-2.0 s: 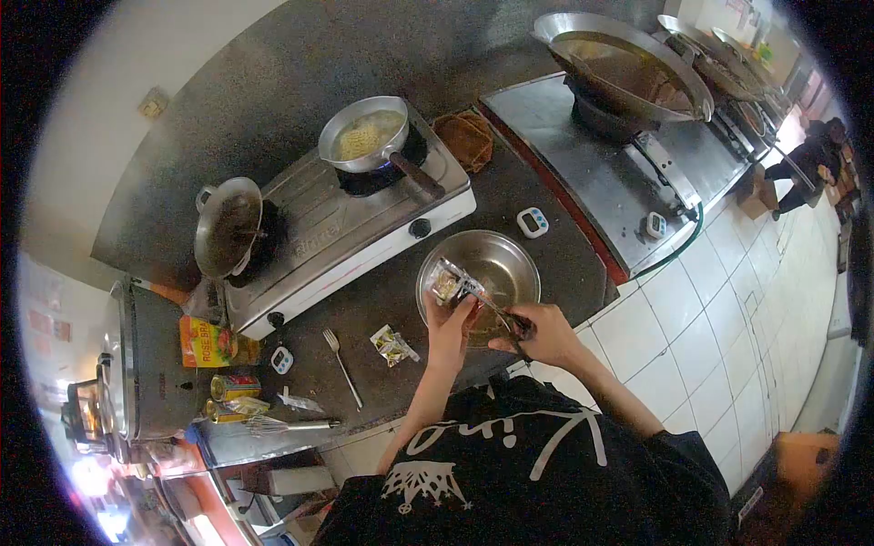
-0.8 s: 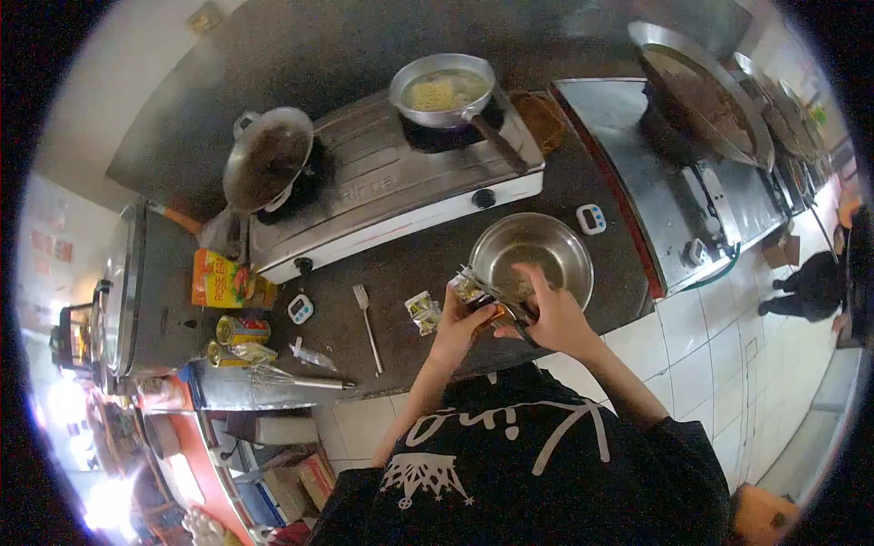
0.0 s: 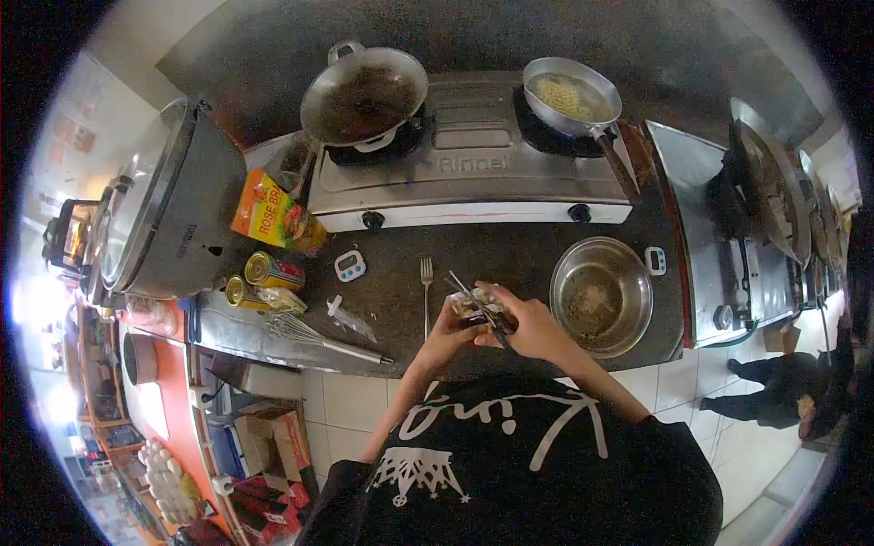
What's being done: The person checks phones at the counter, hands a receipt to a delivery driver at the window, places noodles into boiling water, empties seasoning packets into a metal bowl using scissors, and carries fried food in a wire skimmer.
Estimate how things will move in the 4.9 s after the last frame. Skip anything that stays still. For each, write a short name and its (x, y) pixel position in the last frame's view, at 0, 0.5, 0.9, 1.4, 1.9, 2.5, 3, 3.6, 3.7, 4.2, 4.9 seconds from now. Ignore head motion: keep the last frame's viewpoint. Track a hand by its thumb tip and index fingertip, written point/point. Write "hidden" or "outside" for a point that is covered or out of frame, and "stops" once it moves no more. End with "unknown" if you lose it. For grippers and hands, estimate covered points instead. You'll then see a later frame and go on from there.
silver seasoning packet: (468, 306) (467, 315) (514, 274) (610, 300) (622, 307) (631, 297) (629, 291) (635, 294) (635, 296) (628, 298) (632, 284)
black-handled scissors: (485, 311) (484, 312) (497, 326) (509, 340) stops
left hand: (480, 324)/(470, 294) (476, 338)/(468, 304) (527, 299)/(518, 264) (594, 296)/(610, 284) (613, 296)/(619, 288) (633, 289)/(639, 279) (629, 284)/(634, 274) (634, 293)/(636, 282) (637, 296)/(639, 284) (634, 291)/(640, 286) (467, 340)/(467, 310)
right hand: (480, 341)/(486, 285) (476, 340)/(480, 307) (515, 326)/(520, 304) (623, 304)/(624, 297) (629, 304)/(633, 298) (630, 296)/(633, 283) (628, 292)/(630, 283) (632, 290)/(637, 278) (632, 291)/(636, 280) (626, 293)/(630, 284) (617, 293)/(616, 289)

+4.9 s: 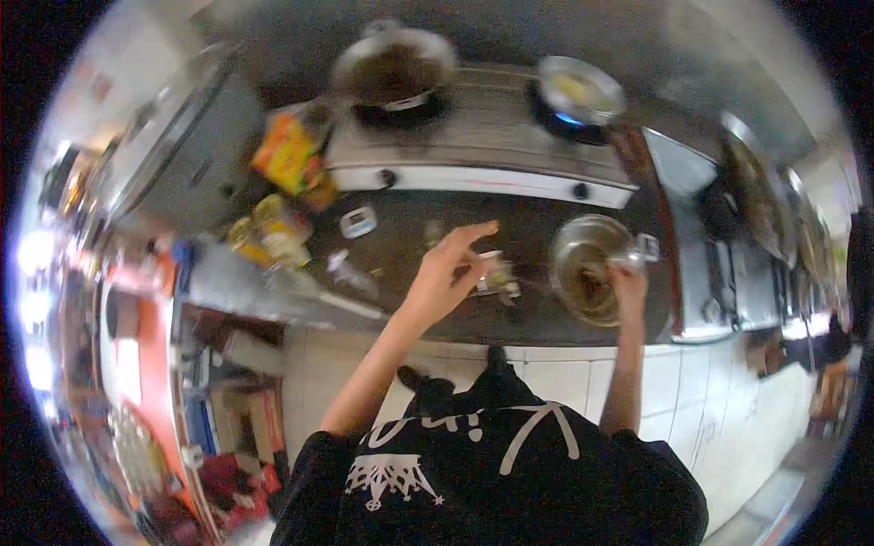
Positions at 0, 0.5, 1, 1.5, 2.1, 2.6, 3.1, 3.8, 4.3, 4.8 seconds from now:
silver seasoning packet: (627, 259) (320, 266) (320, 342) hidden hidden hidden hidden hidden hidden hidden
long-handled wire skimmer with fried food: hidden hidden hidden hidden hidden (801, 279) (801, 279) (808, 283) (792, 328) (604, 452)
left hand: (486, 266)/(490, 232) (254, 430)/(237, 427) (292, 506)/(280, 512) (312, 456)/(311, 451) (459, 411)/(454, 413) (631, 383)/(617, 381) (717, 383)/(708, 382) (708, 411)/(701, 408) outside/(625, 545) outside
right hand: (613, 266)/(612, 264) (329, 270)/(325, 271) (310, 346)/(311, 343) (359, 381)/(365, 366) (578, 429)/(572, 435) (713, 399)/(711, 399) (799, 372)/(810, 370) (811, 348)/(812, 348) (783, 412)/(785, 410) (670, 491)/(673, 487)

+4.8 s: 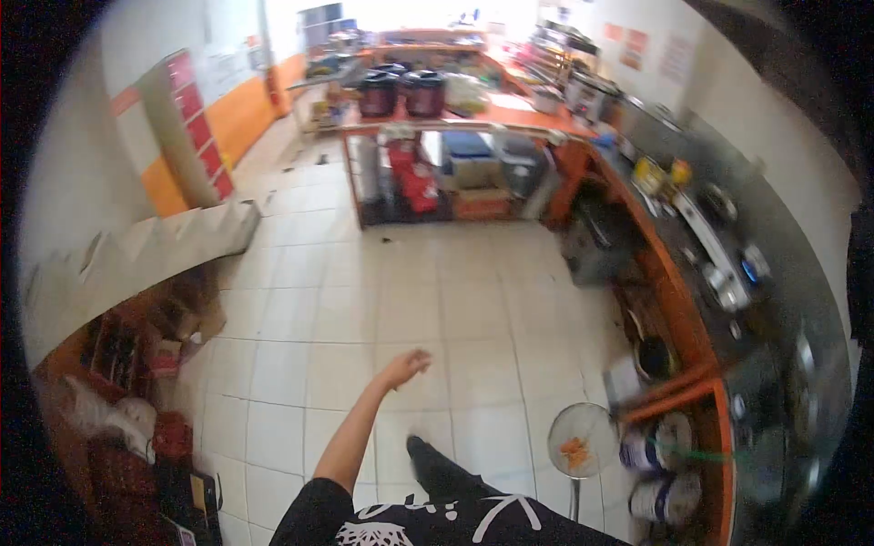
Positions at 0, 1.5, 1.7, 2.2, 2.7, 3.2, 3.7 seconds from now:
long-handled wire skimmer with fried food: (580, 440) (260, 163) (271, 144) (319, 104) (373, 98) (427, 96) (469, 72)
left hand: (424, 365)/(424, 360) (257, 188)/(257, 193) (262, 161)/(262, 165) (301, 103)/(301, 104) (332, 100)/(331, 102) (398, 66)/(399, 66) (408, 82)/(408, 84)
right hand: (571, 528)/(574, 530) (301, 152)/(303, 154) (307, 139)/(308, 139) (337, 109)/(337, 110) (374, 98)/(377, 100) (406, 92)/(408, 93) (444, 69)/(447, 71)

